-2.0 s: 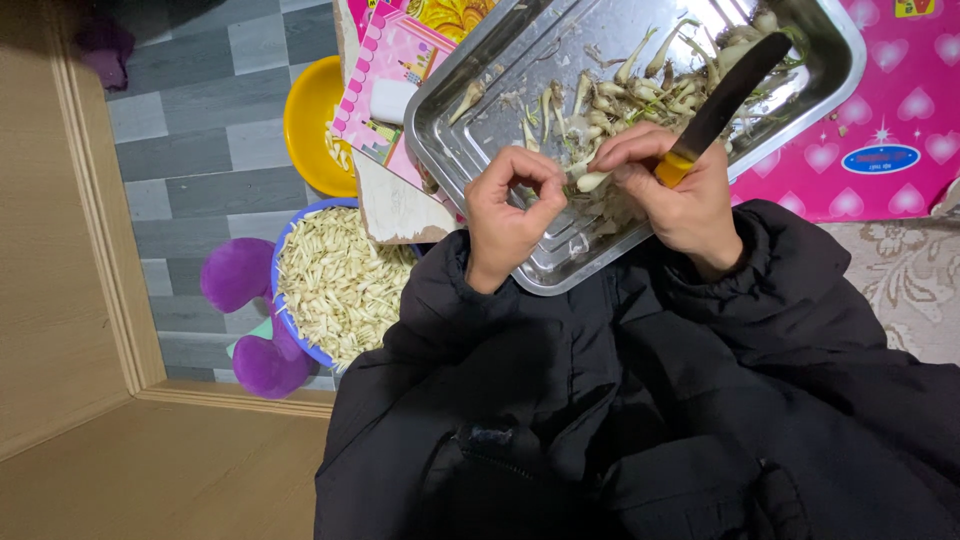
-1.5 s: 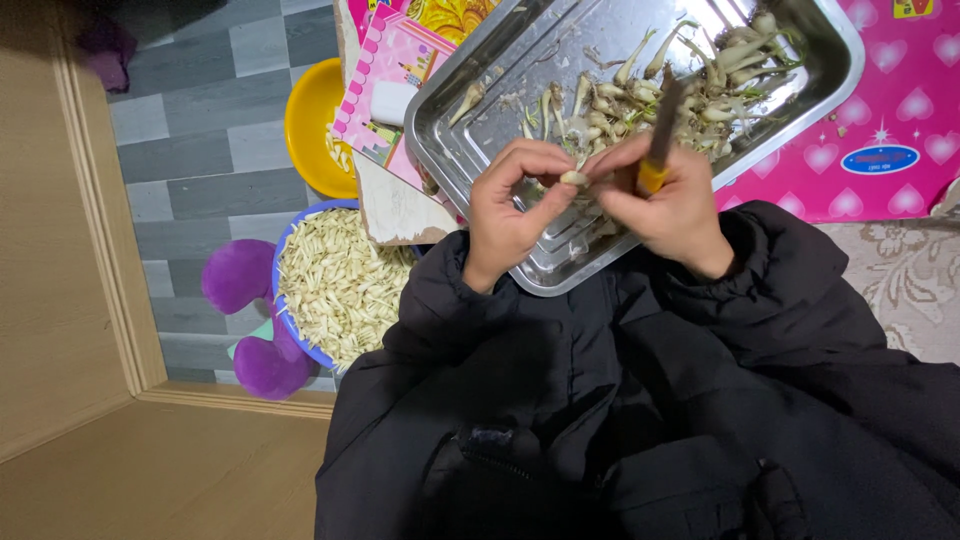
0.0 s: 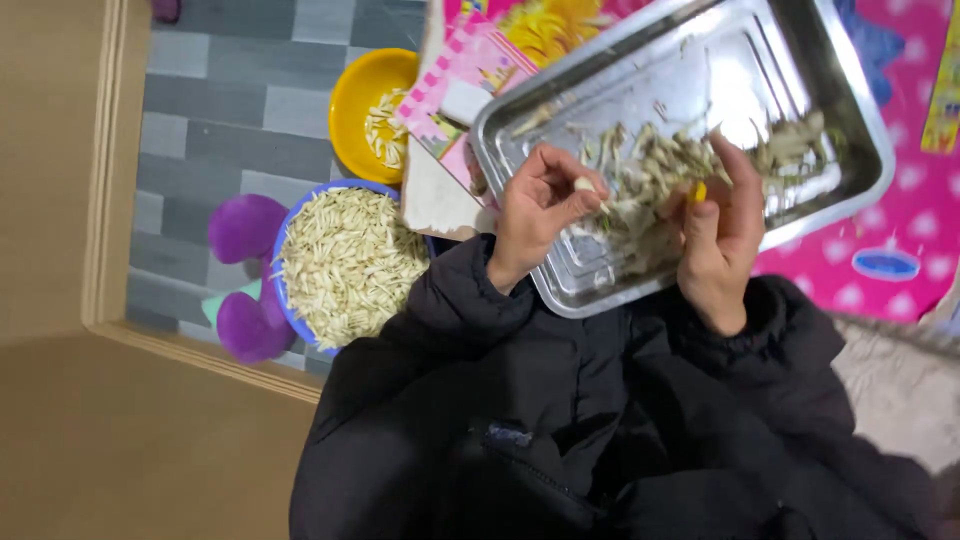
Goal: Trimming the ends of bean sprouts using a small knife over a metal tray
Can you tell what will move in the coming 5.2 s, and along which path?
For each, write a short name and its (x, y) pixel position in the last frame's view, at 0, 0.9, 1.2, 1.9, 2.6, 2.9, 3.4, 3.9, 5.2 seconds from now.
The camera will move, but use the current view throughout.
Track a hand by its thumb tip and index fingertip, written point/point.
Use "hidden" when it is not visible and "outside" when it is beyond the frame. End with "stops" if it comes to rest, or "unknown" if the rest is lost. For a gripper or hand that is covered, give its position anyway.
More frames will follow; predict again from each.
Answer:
yellow-handled knife: (701, 183) (879, 173) (856, 171) (569, 237) (554, 216) (565, 202) (537, 220) (537, 218) (551, 230)
pale bulb sprout: hidden hidden hidden (526, 204) (516, 211) (514, 206) (509, 210) hidden (510, 228)
left hand: (593, 196)/(581, 180) (612, 164)/(624, 151) (634, 165)/(634, 154) (541, 212)/(526, 198) (526, 216)/(531, 203) (522, 206)/(528, 197) (527, 216)/(528, 206) (533, 219)/(532, 212) (539, 232)/(509, 208)
right hand: (705, 205)/(714, 137) (763, 168)/(764, 175) (758, 178)/(730, 185) (583, 251)/(555, 193) (590, 236)/(553, 202) (592, 229)/(551, 188) (567, 256)/(547, 200) (570, 250)/(550, 210) (573, 264)/(551, 206)

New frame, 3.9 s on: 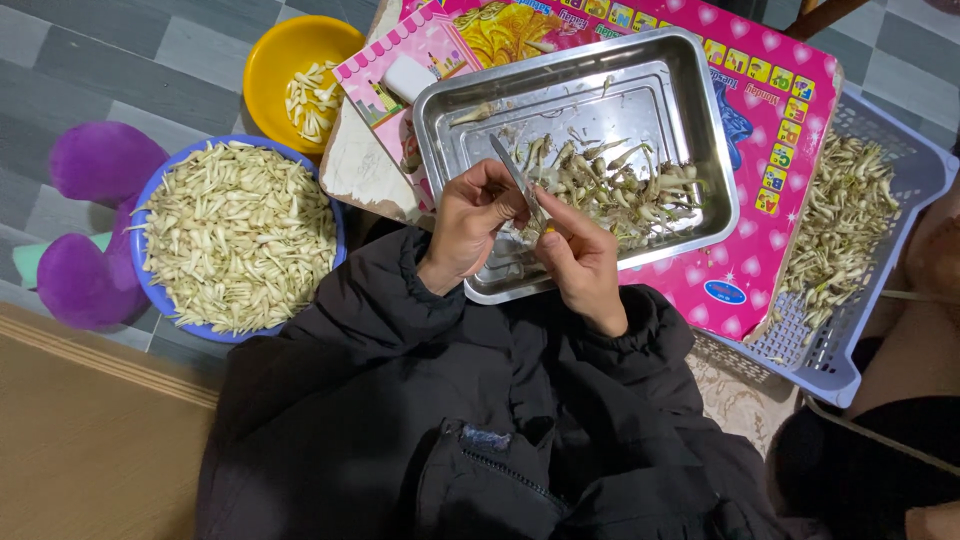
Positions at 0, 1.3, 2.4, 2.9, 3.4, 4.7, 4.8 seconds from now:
yellow-handled knife: (526, 197) (536, 211) (573, 206) (557, 237) (555, 237) (603, 187) (608, 188)
pale bulb sprout: hidden (504, 196) (522, 195) hidden hidden (548, 214) (554, 223)
left hand: (528, 193)/(523, 190) (530, 207)/(509, 177) (522, 198)/(543, 195) (558, 221)/(553, 243) (557, 236)/(552, 251) (565, 233)/(550, 217) (568, 247)/(549, 229)
right hand: (547, 233)/(540, 192) (547, 246)/(542, 190) (585, 238)/(575, 184) (583, 266)/(574, 203) (582, 267)/(562, 223) (584, 215)/(594, 182) (558, 223)/(572, 203)

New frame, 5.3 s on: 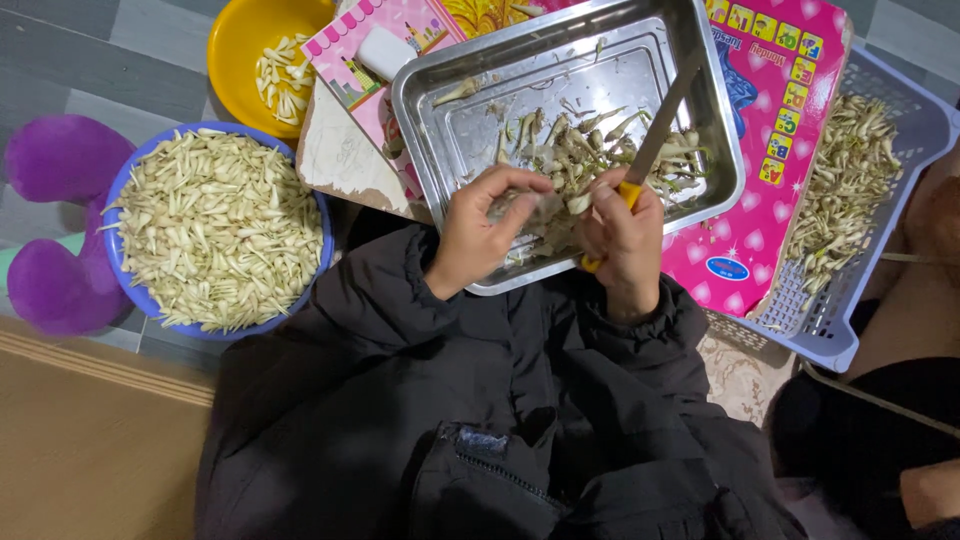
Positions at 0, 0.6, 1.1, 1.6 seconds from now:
yellow-handled knife: (642, 165) (621, 164) (600, 176) (633, 180)
pale bulb sprout: (579, 202) (546, 193) (550, 214) (563, 212)
left hand: (537, 196)/(550, 185) (529, 192)/(529, 181) (535, 192)/(537, 207) (557, 216)/(552, 205)
right hand: (597, 190)/(597, 188) (577, 188)/(566, 205) (539, 216)/(548, 207) (558, 213)/(568, 211)

